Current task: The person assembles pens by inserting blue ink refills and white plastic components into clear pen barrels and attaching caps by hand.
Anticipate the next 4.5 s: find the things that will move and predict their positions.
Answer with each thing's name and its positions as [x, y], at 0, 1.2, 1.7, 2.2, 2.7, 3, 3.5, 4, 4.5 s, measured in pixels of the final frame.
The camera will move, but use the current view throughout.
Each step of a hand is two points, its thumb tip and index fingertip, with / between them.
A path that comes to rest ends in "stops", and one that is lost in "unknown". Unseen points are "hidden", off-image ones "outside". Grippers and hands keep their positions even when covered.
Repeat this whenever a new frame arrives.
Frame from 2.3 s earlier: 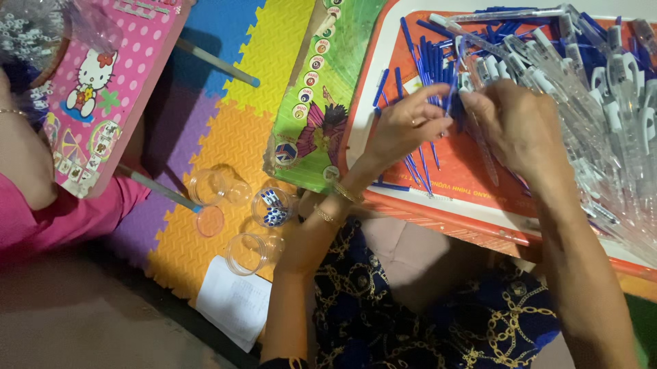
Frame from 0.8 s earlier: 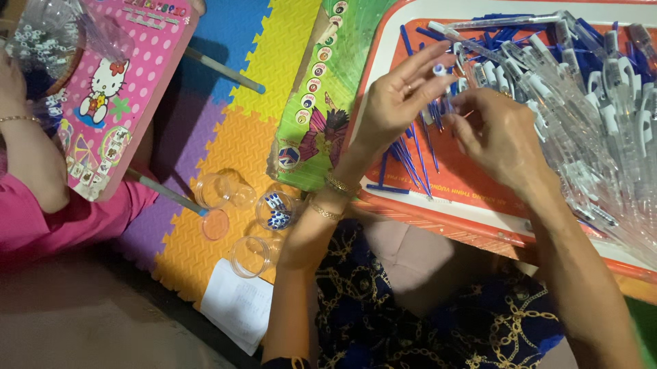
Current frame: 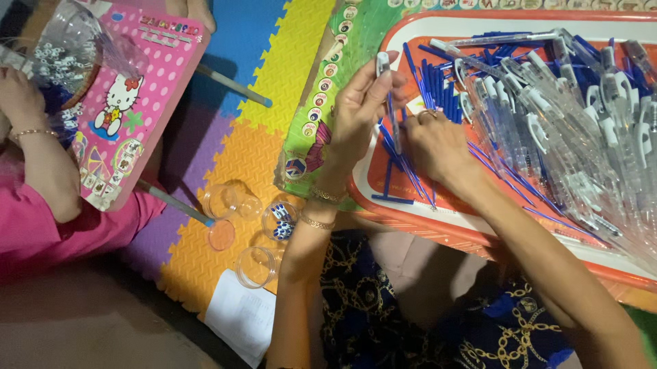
clear pen barrel with white clip: [390, 103] [463, 110] [470, 123] [468, 128] [473, 135] [475, 135] [476, 139] [477, 138] [481, 131]
short blue plastic tube: hidden [521, 86] [544, 75] [537, 83] [535, 92] [532, 97] [528, 93] [528, 89] [516, 93]
left hand: [388, 79]/[396, 56] [472, 83]/[494, 73] [484, 108]/[504, 93] [485, 110]/[505, 101] [490, 117]/[512, 111] [492, 123]/[510, 108] [491, 123]/[517, 102] [490, 118]/[517, 102] [490, 119]/[519, 92]
right hand: [399, 128]/[413, 129] [562, 60]/[549, 51] [598, 53]/[591, 41] [582, 58]/[574, 47] [565, 65]/[558, 56] [566, 67]/[550, 58] [549, 70]/[544, 61] [551, 63]/[558, 57] [536, 70]/[533, 64]

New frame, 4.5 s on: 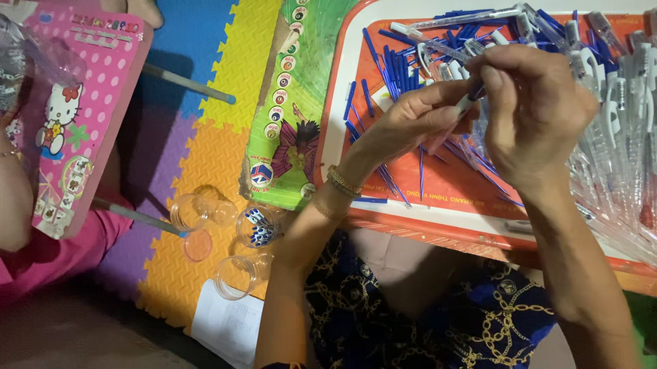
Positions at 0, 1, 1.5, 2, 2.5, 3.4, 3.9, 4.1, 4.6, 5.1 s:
short blue plastic tube: [479, 87] [486, 60] [482, 67] [487, 66] [476, 61] [486, 68] [490, 60] [489, 64] [488, 62] [493, 59]
left hand: [456, 113]/[484, 81] [468, 100]/[485, 73] [464, 101]/[483, 80] [460, 93]/[476, 78] [455, 86]/[471, 73] [458, 88]/[474, 81] [460, 89]/[483, 80] [463, 92]/[482, 94] [462, 90]/[480, 96] [464, 88]/[490, 60]
right hand: [498, 62]/[495, 55] [492, 41]/[499, 21] [498, 45]/[510, 21] [502, 35]/[521, 19] [486, 54]/[503, 37] [498, 39]/[514, 31] [499, 36]/[509, 25] [497, 38]/[508, 31] [493, 41]/[504, 33] [499, 33]/[527, 15]

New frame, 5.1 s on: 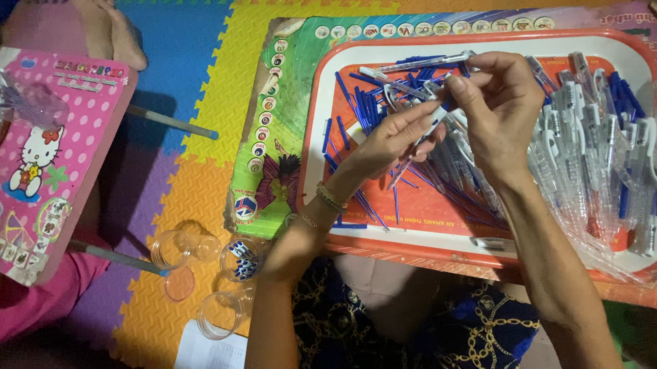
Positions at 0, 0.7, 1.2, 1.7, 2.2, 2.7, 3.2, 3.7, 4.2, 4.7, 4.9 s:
left hand: [430, 121]/[450, 97] [430, 121]/[449, 114] [425, 121]/[442, 113] [425, 121]/[443, 108] [429, 122]/[443, 121] [426, 121]/[443, 109] [422, 117]/[440, 117] [432, 126]/[449, 121] [424, 121]/[447, 126] [426, 123]/[439, 129] [429, 127]/[447, 106]
right hand: [453, 77]/[473, 64] [445, 84]/[460, 81] [440, 85]/[448, 79] [447, 77]/[456, 77] [439, 86]/[458, 88] [443, 82]/[457, 78] [442, 84]/[453, 76] [456, 74]/[466, 66] [461, 78]/[452, 68] [447, 82]/[444, 84] [458, 78]/[456, 101]

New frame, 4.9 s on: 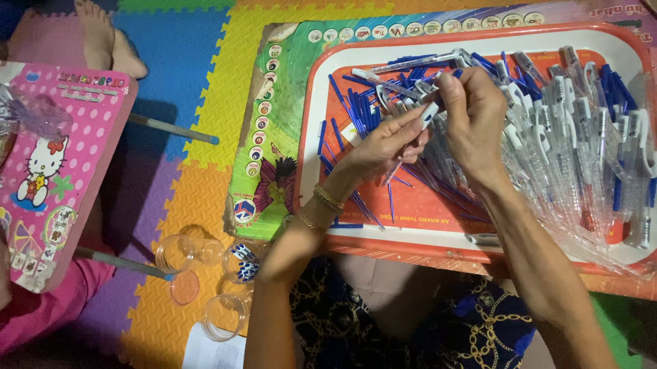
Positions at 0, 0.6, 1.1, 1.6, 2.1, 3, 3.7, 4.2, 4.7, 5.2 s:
clear pen barrel with white clip: [409, 141] [417, 145] [415, 148] [419, 152] [418, 152] [413, 155] [414, 156] [410, 156] [407, 149] [399, 139]
short blue plastic tube: [443, 93] [443, 89] [441, 91] [441, 94] [444, 101] [438, 101] [439, 104] [435, 91] [419, 94] [405, 81]
left hand: [421, 124]/[440, 102] [424, 126]/[439, 104] [428, 131]/[435, 110] [425, 135]/[438, 118] [428, 133]/[442, 116] [421, 130]/[438, 116] [426, 136]/[437, 122] [416, 128]/[436, 120] [410, 119]/[424, 111] [401, 103]/[410, 76]
right hand: [447, 74]/[446, 97] [433, 81]/[446, 84] [432, 83]/[441, 83] [435, 90]/[440, 86] [441, 81]/[438, 74] [431, 82]/[431, 77] [429, 91]/[441, 83] [426, 93]/[435, 95] [422, 88]/[422, 95] [415, 97]/[409, 75]

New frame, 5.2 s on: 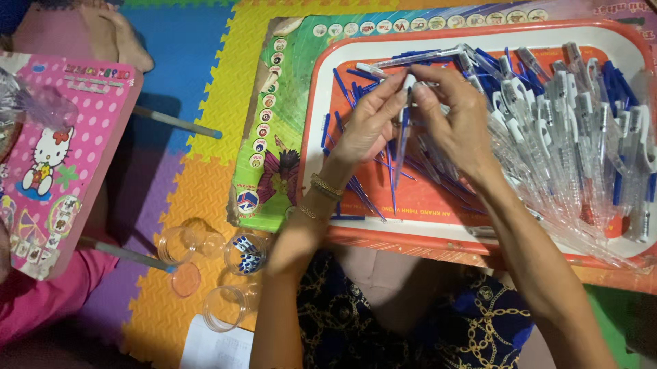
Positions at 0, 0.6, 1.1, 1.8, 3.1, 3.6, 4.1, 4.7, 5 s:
clear pen barrel with white clip: [402, 131] [386, 104] [218, 223] hidden hidden hidden hidden hidden hidden
short blue plastic tube: [410, 74] [371, 43] [183, 211] hidden hidden hidden hidden hidden hidden
thin blue ink refill: hidden hidden hidden hidden [352, 137] [323, 146] [305, 145] stops
short blue plastic tube: [325, 130] [325, 130] [325, 130] [325, 130] [325, 130] [308, 128] [335, 137] [348, 158] [341, 152]
left hand: [405, 96]/[414, 70] [382, 85]/[363, 42] [209, 210]/[184, 201] [218, 227]/[215, 220] [367, 147]/[366, 147] [327, 145]/[327, 139] [307, 145]/[310, 141] stops
right hand: [419, 88]/[413, 67] [447, 69]/[437, 59] unknown

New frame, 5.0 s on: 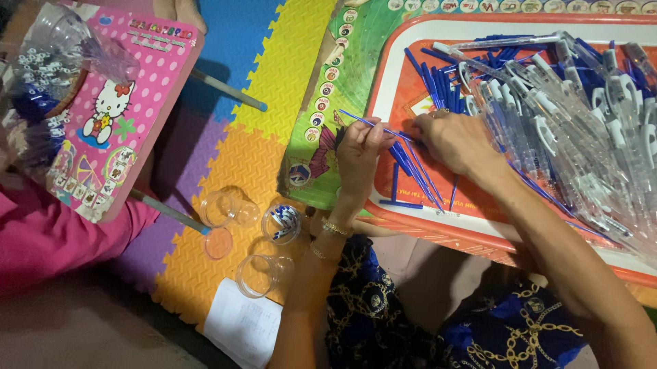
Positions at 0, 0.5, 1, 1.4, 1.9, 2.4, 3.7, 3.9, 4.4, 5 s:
thin blue ink refill: [381, 127] [379, 127] [381, 127] [383, 129] [382, 128] [381, 127] [362, 101] [373, 103] [422, 88] hidden
short blue plastic tube: [413, 138] [416, 143] [417, 143] [410, 141] [417, 145] [418, 150] [418, 150] [418, 150] [418, 150] [423, 154]
clear pen barrel with white clip: hidden hidden hidden hidden hidden hidden [457, 137] [454, 138] [447, 134] [402, 127]
left hand: [377, 127]/[378, 121] [375, 127]/[376, 120] [376, 128]/[378, 121] [382, 129]/[385, 123] [384, 130]/[383, 124] [383, 130]/[384, 123] [368, 105]/[366, 96] [379, 109]/[378, 98] [428, 110]/[431, 78] [401, 108]/[394, 76]
right hand: [417, 136]/[417, 128] [430, 146]/[428, 140] [427, 149]/[425, 144] [419, 153]/[418, 142] [427, 129]/[427, 126] [467, 121]/[482, 98] [461, 143]/[453, 131] [455, 142]/[449, 133] [444, 135]/[445, 128] [421, 158]/[425, 149]

